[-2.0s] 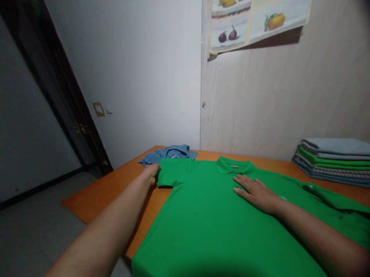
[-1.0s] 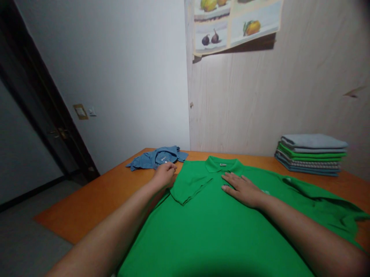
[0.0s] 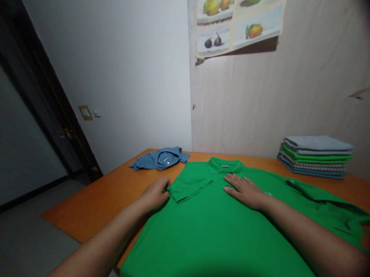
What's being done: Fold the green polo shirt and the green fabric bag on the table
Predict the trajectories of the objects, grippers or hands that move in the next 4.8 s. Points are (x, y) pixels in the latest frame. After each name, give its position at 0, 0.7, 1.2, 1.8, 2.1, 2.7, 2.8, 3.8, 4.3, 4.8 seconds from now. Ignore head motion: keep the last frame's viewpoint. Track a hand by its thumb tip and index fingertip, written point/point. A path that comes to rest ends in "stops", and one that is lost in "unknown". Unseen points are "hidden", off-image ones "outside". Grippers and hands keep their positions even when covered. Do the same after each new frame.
left hand: (166, 194)/(169, 190) (169, 190)/(170, 192) (203, 191)/(199, 187) (176, 153)/(175, 154) (180, 155)/(177, 156) (196, 170)/(196, 169) (198, 173)/(196, 170) (180, 181)/(177, 183) (177, 195)/(166, 197) (183, 185)/(183, 181)

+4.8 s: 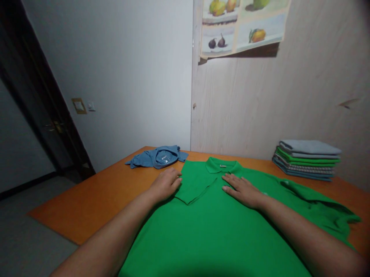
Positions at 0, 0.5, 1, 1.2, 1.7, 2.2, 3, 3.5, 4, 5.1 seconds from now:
left hand: (182, 184)/(182, 180) (195, 184)/(192, 175) (215, 189)/(210, 176) (221, 196)/(216, 181) (206, 171)/(202, 168) (201, 168)/(194, 164) (235, 182)/(229, 174) (236, 190)/(229, 178) (239, 193)/(234, 182) (239, 192)/(234, 181)

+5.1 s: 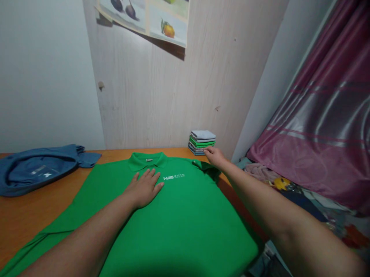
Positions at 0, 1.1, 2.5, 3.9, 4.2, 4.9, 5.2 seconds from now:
right hand: (204, 151)/(201, 151) (212, 154)/(214, 161) (202, 181)/(206, 182) unknown

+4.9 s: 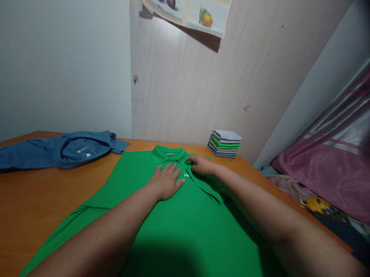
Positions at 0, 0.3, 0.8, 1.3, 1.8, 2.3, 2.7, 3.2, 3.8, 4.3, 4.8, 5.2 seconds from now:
right hand: (195, 167)/(188, 162) (198, 159)/(191, 159) (192, 169)/(190, 165) (208, 160)/(206, 165) (229, 180)/(232, 186) (218, 189)/(217, 178) (208, 185)/(211, 173) (194, 180)/(198, 170) (184, 179)/(183, 168) (189, 170)/(191, 163) (198, 163)/(204, 158) (199, 170)/(206, 164)

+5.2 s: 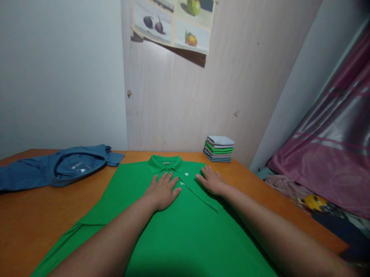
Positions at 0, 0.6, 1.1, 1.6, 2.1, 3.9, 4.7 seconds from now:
left hand: (182, 190)/(178, 179) (181, 189)/(177, 179) (178, 194)/(170, 180) (115, 231)/(108, 206) (124, 256)/(114, 224) unknown
right hand: (196, 178)/(202, 170) (202, 204)/(205, 188) (202, 203)/(204, 187) (203, 202)/(206, 186) (202, 230)/(203, 205) (232, 265)/(232, 229) outside/(223, 245)

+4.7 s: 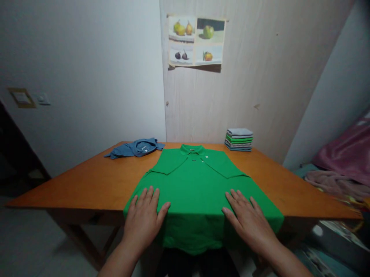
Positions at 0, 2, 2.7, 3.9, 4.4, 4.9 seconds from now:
green polo shirt: (197, 185) (197, 192) (197, 179) (197, 167) stops
left hand: (167, 206)/(158, 192) (121, 236)/(121, 233) (139, 162)/(144, 159) (161, 141)/(163, 142) (161, 141)/(163, 141) (180, 145)/(179, 146)
right hand: (226, 210)/(228, 195) (291, 236)/(288, 234) (262, 169)/(261, 162) (227, 145)/(228, 142) (226, 145)/(228, 143) unknown

